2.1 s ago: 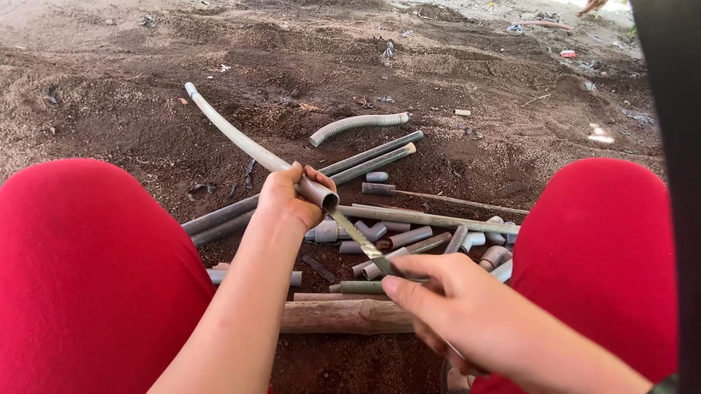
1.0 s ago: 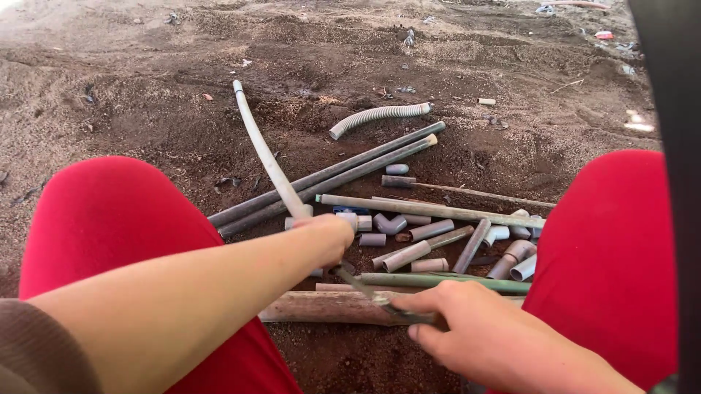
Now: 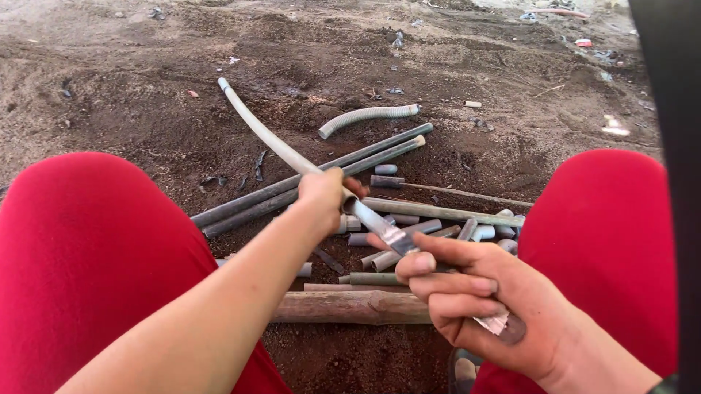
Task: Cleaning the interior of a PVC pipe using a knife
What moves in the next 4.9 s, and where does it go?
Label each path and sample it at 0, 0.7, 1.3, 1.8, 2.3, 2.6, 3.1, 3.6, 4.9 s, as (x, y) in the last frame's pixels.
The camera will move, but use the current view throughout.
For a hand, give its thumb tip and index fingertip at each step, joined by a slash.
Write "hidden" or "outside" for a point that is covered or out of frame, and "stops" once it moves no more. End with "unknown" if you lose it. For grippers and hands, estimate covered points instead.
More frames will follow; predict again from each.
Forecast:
long curved light gray PVC pipe: (278, 146) (284, 136) (283, 133) (284, 130) (288, 141) (288, 141) (285, 131) (282, 134) (284, 138)
knife with taped black handle: (401, 243) (413, 230) (411, 227) (394, 219) (393, 230) (397, 232) (388, 223) (390, 246) (394, 250)
left hand: (336, 179)/(332, 179) (342, 158)/(336, 160) (341, 142)/(340, 149) (334, 144)/(331, 150) (348, 172)/(344, 170) (351, 160)/(349, 163) (331, 148)/(334, 152) (319, 162)/(323, 170) (339, 202)/(319, 184)
right hand: (421, 241)/(374, 244) (423, 232)/(427, 272) (414, 260)/(421, 270) (407, 230)/(392, 253) (432, 270)/(395, 235) (416, 264)/(389, 236) (396, 248)/(369, 243) (413, 273)/(390, 252) (422, 276)/(395, 249)

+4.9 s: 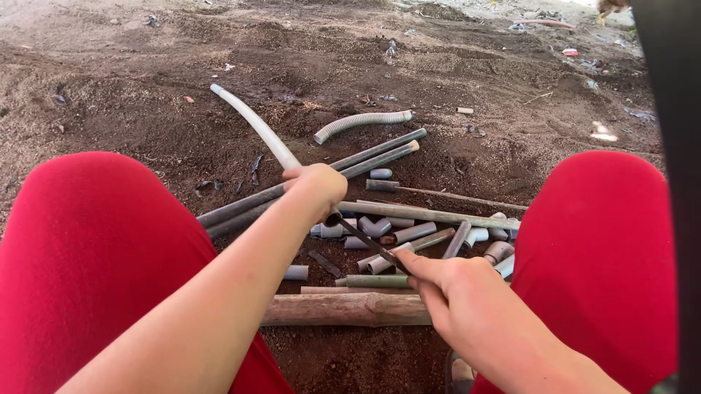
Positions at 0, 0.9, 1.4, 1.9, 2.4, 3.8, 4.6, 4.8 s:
long curved light gray PVC pipe: (276, 146) (273, 149) (267, 151) (269, 149) (279, 128) (286, 132) (277, 128) (278, 129)
knife with taped black handle: (389, 257) (384, 254) (379, 240) (387, 245) (378, 226) (393, 220) (382, 220) (388, 230)
left hand: (332, 210)/(312, 191) (316, 169)/(319, 173) (303, 158)/(307, 169) (330, 181)/(328, 180) (312, 136)/(313, 147) (308, 125)/(310, 148) (297, 121)/(302, 144) (294, 121)/(300, 144)
right hand: (417, 283)/(390, 257) (405, 281)/(389, 269) (388, 258)/(369, 266) (403, 269)/(384, 267) (387, 244)/(367, 250) (401, 245)/(368, 232) (416, 240)/(364, 231) (397, 248)/(364, 249)

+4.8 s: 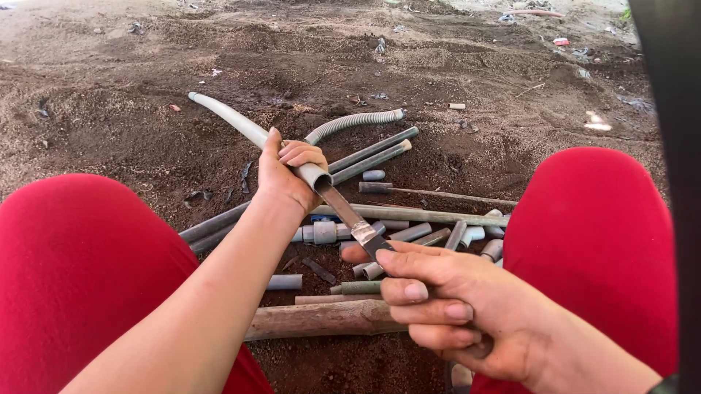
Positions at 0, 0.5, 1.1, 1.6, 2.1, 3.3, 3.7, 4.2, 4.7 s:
knife with taped black handle: (369, 239) (378, 232) (378, 218) (381, 219) (383, 230) (381, 210) (380, 189) (362, 225) (387, 219)
left hand: (275, 125)/(282, 148) (284, 129)/(294, 149) (266, 121)/(277, 141) (291, 135)/(302, 157) (297, 134)/(306, 154) (290, 136)/(301, 158) (279, 122)/(289, 146) (273, 124)/(285, 146) (288, 138)/(299, 160)
right hand: (378, 258)/(345, 259) (379, 253)/(365, 247) (405, 222)/(393, 246) (386, 238)/(399, 254) (394, 245)/(406, 256) (394, 207)/(361, 225) (418, 210)/(386, 177) (372, 238)/(342, 242) (396, 238)/(392, 227)

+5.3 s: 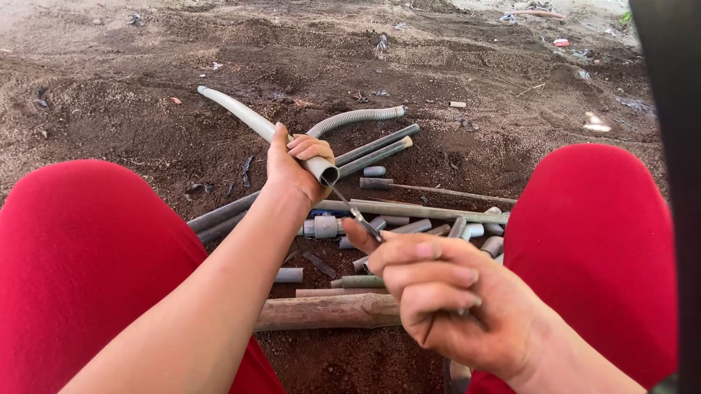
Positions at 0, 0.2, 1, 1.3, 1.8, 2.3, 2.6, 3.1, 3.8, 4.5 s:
long curved light gray PVC pipe: (265, 129) (268, 130) (268, 131) (270, 136) (266, 133) (271, 135) (281, 142) (279, 141) (286, 147) (285, 142)
knife with taped black handle: (365, 223) (374, 236) (371, 221) (380, 227) (368, 215) (386, 213) (373, 227) (388, 226) (393, 243) (379, 237)
left hand: (281, 120)/(290, 143) (283, 124)/(294, 145) (282, 126)/(294, 147) (284, 130)/(296, 151) (280, 124)/(290, 147) (287, 131)/(299, 150) (304, 138)/(315, 160) (311, 143)/(318, 161) (317, 150)/(324, 169) (321, 143)/(325, 159)
right hand: (395, 247)/(347, 229) (385, 255)/(364, 255) (397, 237)/(359, 227) (388, 249)/(366, 256) (392, 227)/(348, 218) (412, 216)/(403, 239) (385, 255)/(400, 255) (426, 262)/(418, 266) (402, 272)/(394, 239) (402, 269)/(374, 218)

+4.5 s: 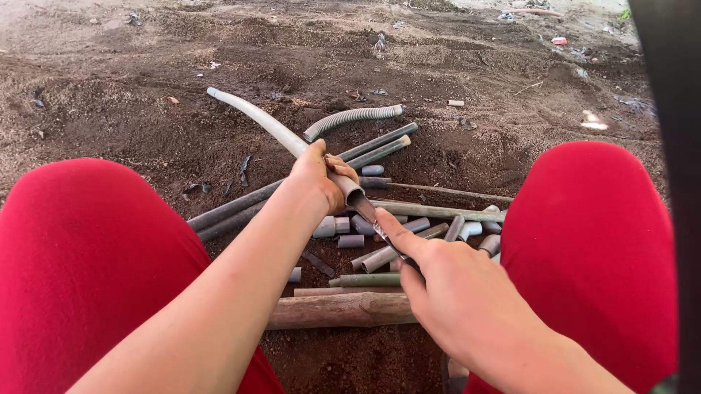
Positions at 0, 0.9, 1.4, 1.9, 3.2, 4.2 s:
long curved light gray PVC pipe: (287, 139) (288, 141) (289, 143) (290, 147) (274, 156) (273, 152)
knife with taped black handle: (382, 233) (388, 227) (393, 219) (385, 245) (382, 240) (385, 232)
left hand: (323, 140)/(327, 156) (341, 155)/(330, 166) (338, 151)/(322, 166) (341, 162)/(329, 172) (325, 181)/(322, 175) (324, 172)/(312, 175)
right hand: (406, 266)/(377, 214) (425, 262)/(383, 219) (411, 232)/(397, 238) (397, 272)/(367, 228) (421, 274)/(378, 229) (406, 253)/(369, 206)

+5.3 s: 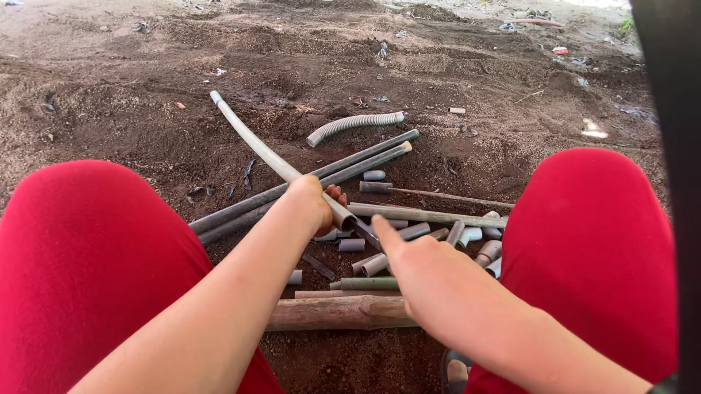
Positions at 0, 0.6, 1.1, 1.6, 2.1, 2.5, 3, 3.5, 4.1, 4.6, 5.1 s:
long curved light gray PVC pipe: (276, 163) (284, 154) (288, 154) (282, 138) (284, 145) (284, 137) (281, 142) (284, 134) (279, 151) (256, 133) (151, 149)
knife with taped black handle: (375, 241) (377, 234) (376, 246) (374, 220) (369, 226) (375, 222) (374, 219) (387, 206) (375, 240) (423, 233) (457, 207)
left hand: (314, 181)/(327, 186) (310, 163)/(327, 177) (314, 164)/(331, 182) (298, 148)/(320, 156) (306, 157)/(328, 170) (301, 145)/(322, 155) (306, 153)/(324, 165) (309, 134)/(316, 150) (319, 168)/(319, 178) (295, 140)/(298, 141) (233, 149)/(234, 149)
right hand: (406, 274)/(378, 239) (375, 244)/(377, 252) (374, 264)/(357, 269) (375, 239)/(370, 233) (403, 260)/(368, 233) (407, 243)/(374, 233) (409, 251)/(375, 217) (411, 215)/(421, 217) (415, 263)/(417, 274) (439, 254)/(406, 262) (474, 232)/(456, 242)

